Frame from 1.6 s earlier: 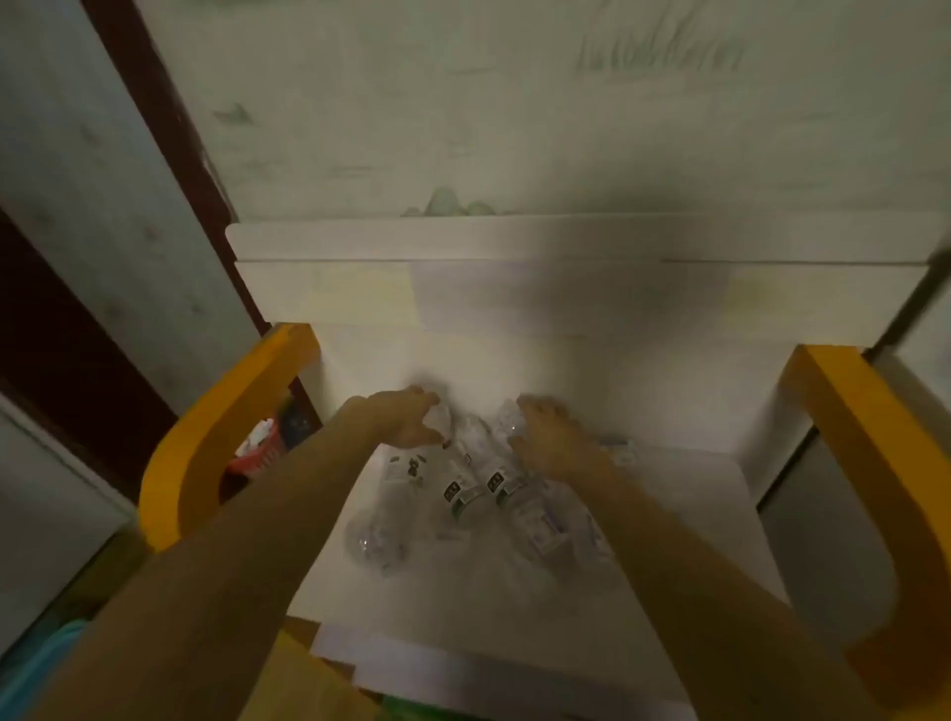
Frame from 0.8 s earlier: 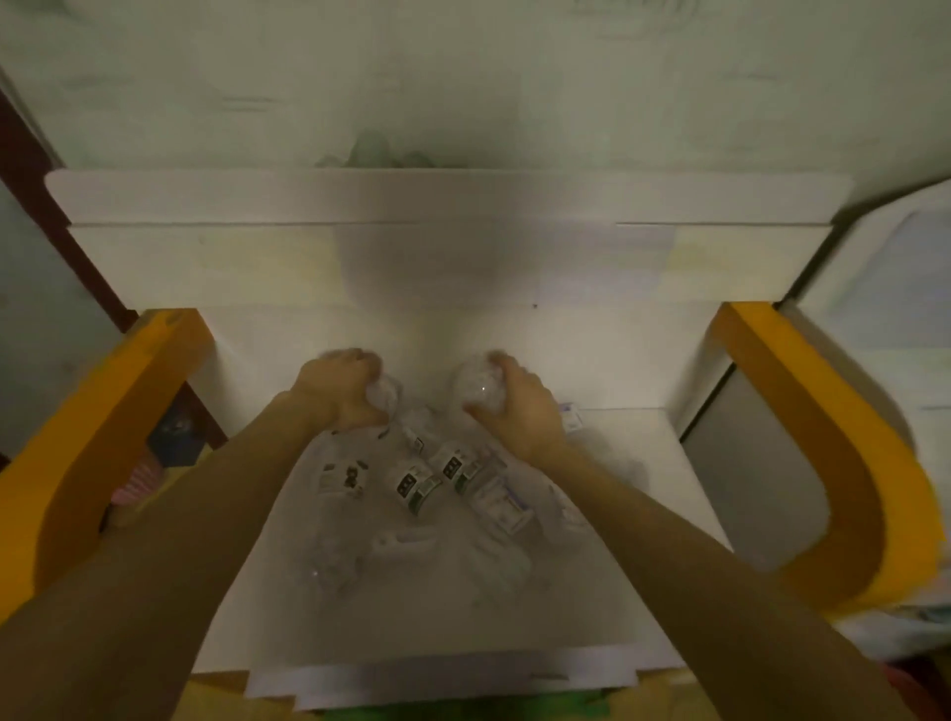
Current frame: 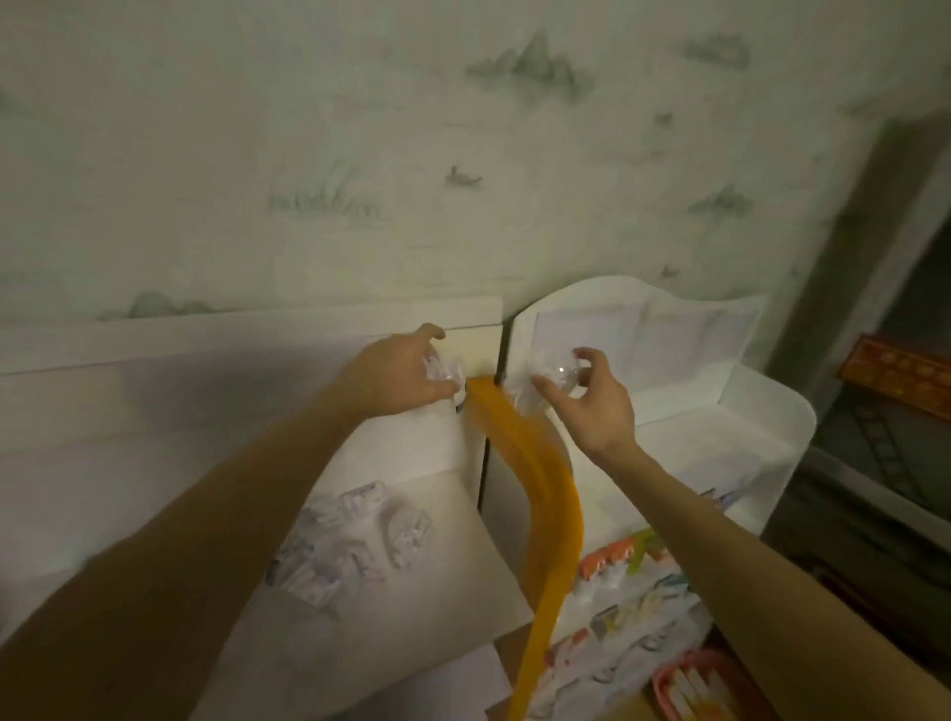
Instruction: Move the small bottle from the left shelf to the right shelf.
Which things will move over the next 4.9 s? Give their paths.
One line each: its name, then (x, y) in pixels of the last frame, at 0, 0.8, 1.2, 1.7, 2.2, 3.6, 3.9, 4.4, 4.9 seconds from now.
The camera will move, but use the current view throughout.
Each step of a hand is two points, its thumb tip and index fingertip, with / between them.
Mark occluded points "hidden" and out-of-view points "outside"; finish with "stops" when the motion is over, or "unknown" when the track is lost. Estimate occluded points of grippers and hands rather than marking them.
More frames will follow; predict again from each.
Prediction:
small clear bottle with black label: (446, 373) (670, 430) (695, 432) (674, 438) (691, 429) stops
round clear bottle with white label: (551, 373) (807, 452) (783, 453) (753, 444) (741, 418) stops
left hand: (460, 386)/(443, 338) (700, 433)/(672, 398) (714, 431)/(693, 406) (687, 438)/(672, 417) (714, 428)/(691, 413) (602, 349)/(585, 338) (494, 377)/(463, 365) (322, 490)/(275, 481) (164, 565)/(106, 561)
right hand: (535, 373)/(575, 349) (804, 441)/(816, 438) (769, 443)/(785, 435) (743, 447)/(759, 433) (732, 423)/(744, 408) (648, 355)/(647, 340) (565, 367)/(561, 349) (402, 464)/(394, 433) (273, 529)/(271, 504)

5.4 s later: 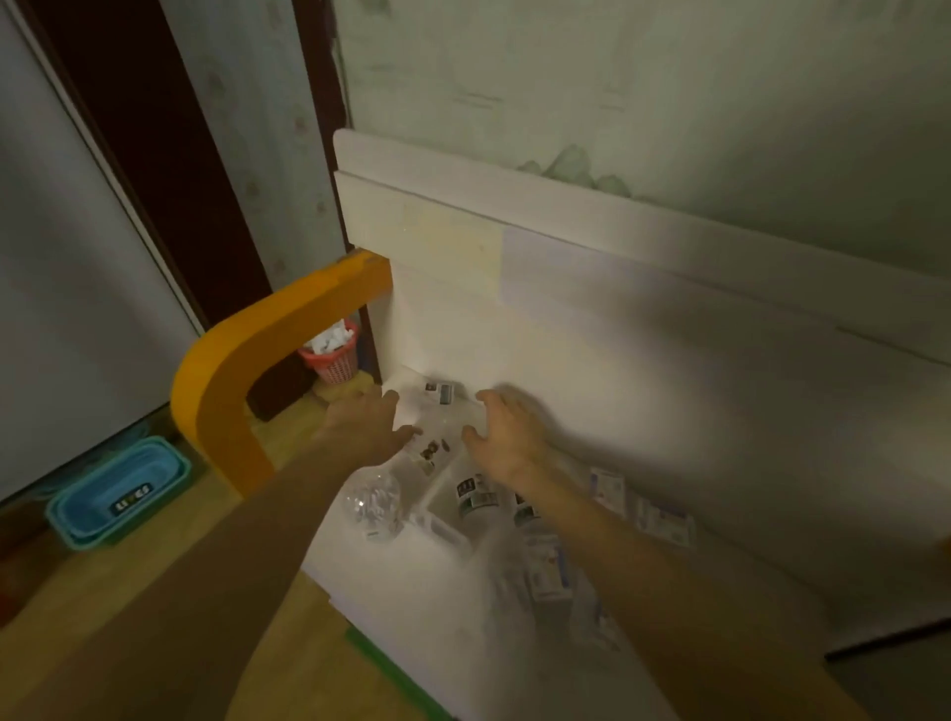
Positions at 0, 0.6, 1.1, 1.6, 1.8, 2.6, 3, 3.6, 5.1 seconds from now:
small clear bottle with black label: (435, 392) (444, 387) (482, 382) (752, 491) outside hidden outside outside outside
round clear bottle with white label: (429, 450) (418, 440) (519, 440) (910, 705) outside hidden hidden hidden hidden
left hand: (415, 425)/(390, 399) (423, 411)/(432, 374) (473, 409)/(471, 363) (792, 590)/(747, 442) outside unknown
right hand: (466, 426)/(478, 398) (387, 451)/(442, 415) (471, 476)/(548, 399) outside unknown

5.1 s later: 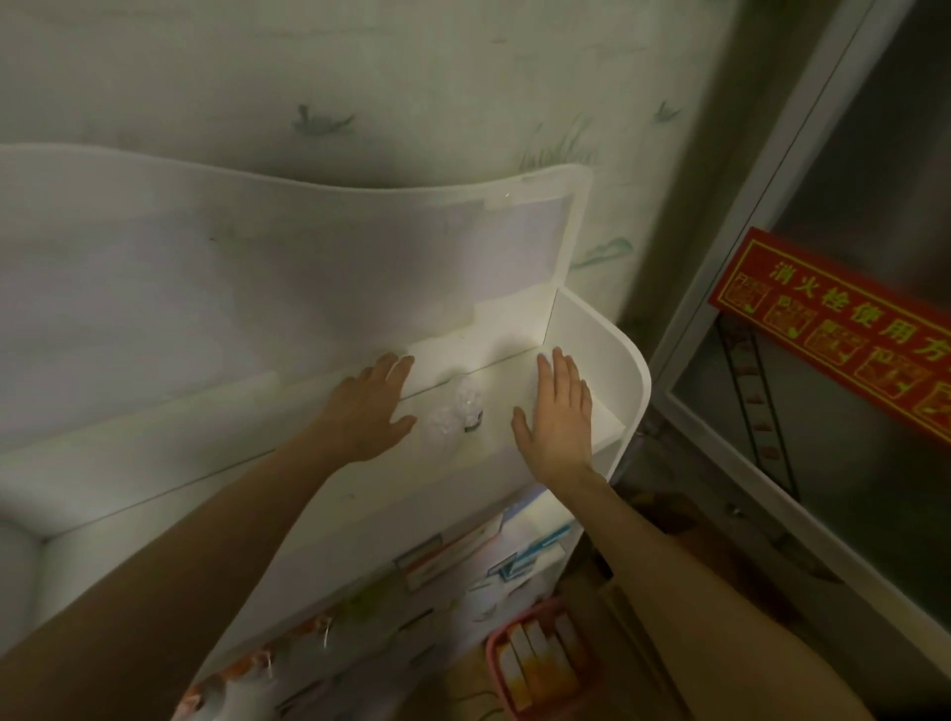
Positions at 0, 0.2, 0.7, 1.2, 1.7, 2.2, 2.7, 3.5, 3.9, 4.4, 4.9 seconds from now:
left hand: (417, 413)/(408, 353) (391, 413)/(382, 352) (138, 488)/(120, 435) outside unknown
right hand: (517, 404)/(545, 358) (485, 385)/(509, 334) (257, 450)/(308, 395) outside unknown

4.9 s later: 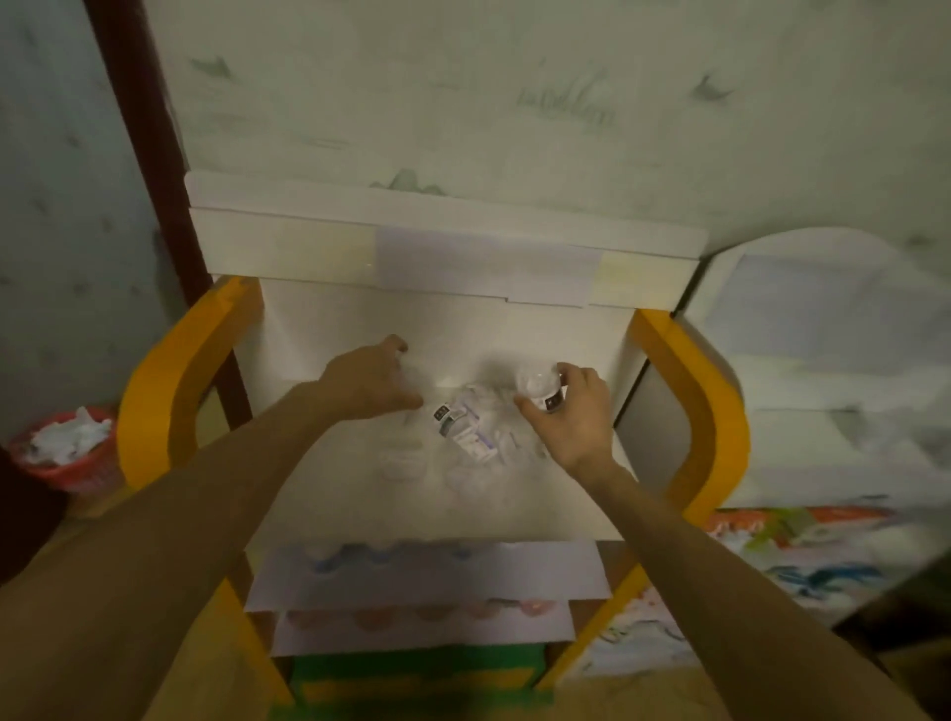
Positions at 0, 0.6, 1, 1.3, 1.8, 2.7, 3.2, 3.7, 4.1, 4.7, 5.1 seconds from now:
round clear bottle with white label: (409, 384) (683, 382) (885, 426) (929, 450) (930, 422) (945, 434) (946, 431) (937, 432) stops
small clear bottle with black label: (541, 388) (845, 429) outside outside outside outside outside outside (914, 436) hidden hidden
left hand: (425, 401)/(405, 348) (713, 398)/(673, 343) (932, 449)/(873, 381) outside/(918, 412) outside/(934, 393) outside/(944, 418) outside/(945, 400) (898, 400)/(887, 380) (830, 403)/(819, 385) (810, 410)/(808, 373) (836, 405)/(840, 358)
right hand: (518, 395)/(555, 369) (811, 441)/(834, 412) outside outside outside outside outside outside (880, 449)/(884, 425) (888, 431)/(909, 409) (913, 455)/(933, 423)

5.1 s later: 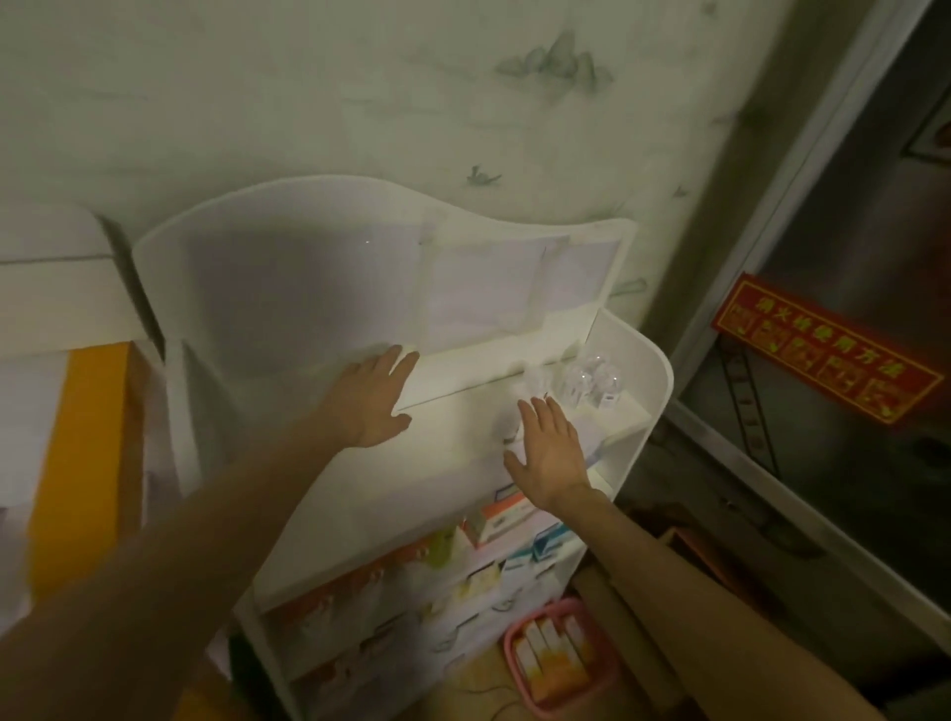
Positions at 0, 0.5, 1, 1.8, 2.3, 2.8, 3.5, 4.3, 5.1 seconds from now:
left hand: (411, 413)/(411, 348) (334, 467)/(299, 391) outside unknown
right hand: (506, 447)/(525, 400) (458, 506)/(484, 444) (184, 649)/(220, 544) outside outside outside outside outside outside

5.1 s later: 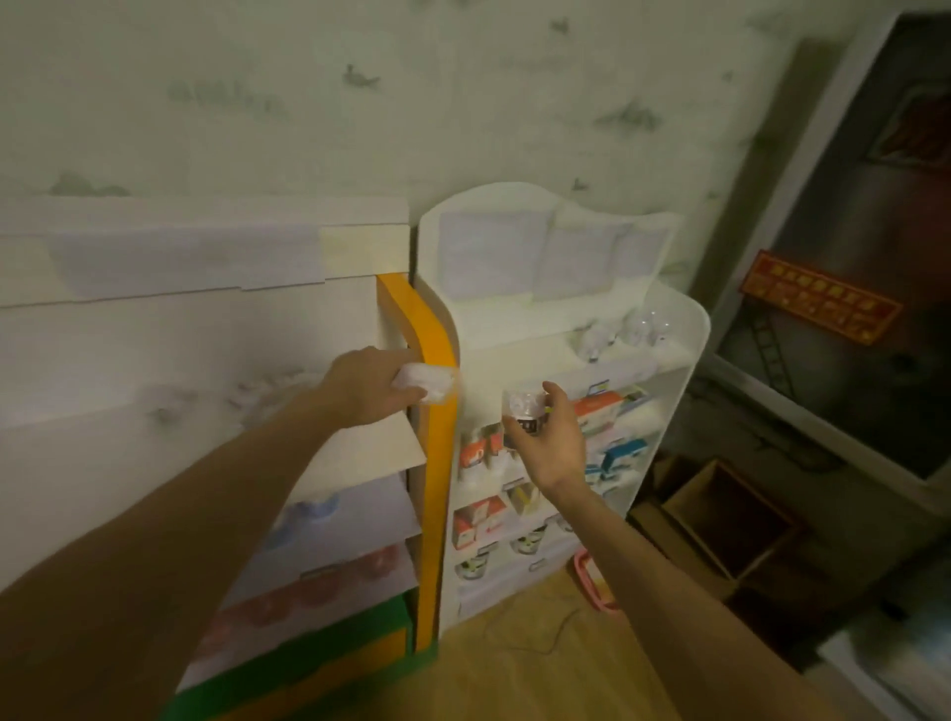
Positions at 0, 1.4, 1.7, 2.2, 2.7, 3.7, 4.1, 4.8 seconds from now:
small clear bottle with black label: (525, 410) (643, 365) (618, 368) (602, 351) (598, 341) stops
small clear plastic box: (425, 381) (566, 350) (551, 350) (545, 349) (539, 348) (529, 347) stops
left hand: (425, 388)/(411, 369) (561, 355)/(557, 345) (539, 346)/(539, 340) (537, 344)/(534, 336) (550, 346)/(543, 329) (535, 353)/(517, 338) (509, 322)/(494, 307) (365, 308)/(338, 284)
right hand: (502, 415)/(545, 383) (623, 368)/(650, 345) (608, 369)/(626, 349) (598, 356)/(610, 338) (596, 348)/(604, 327) (599, 341)/(619, 320) (582, 311)/(592, 291) (445, 265)/(447, 251)

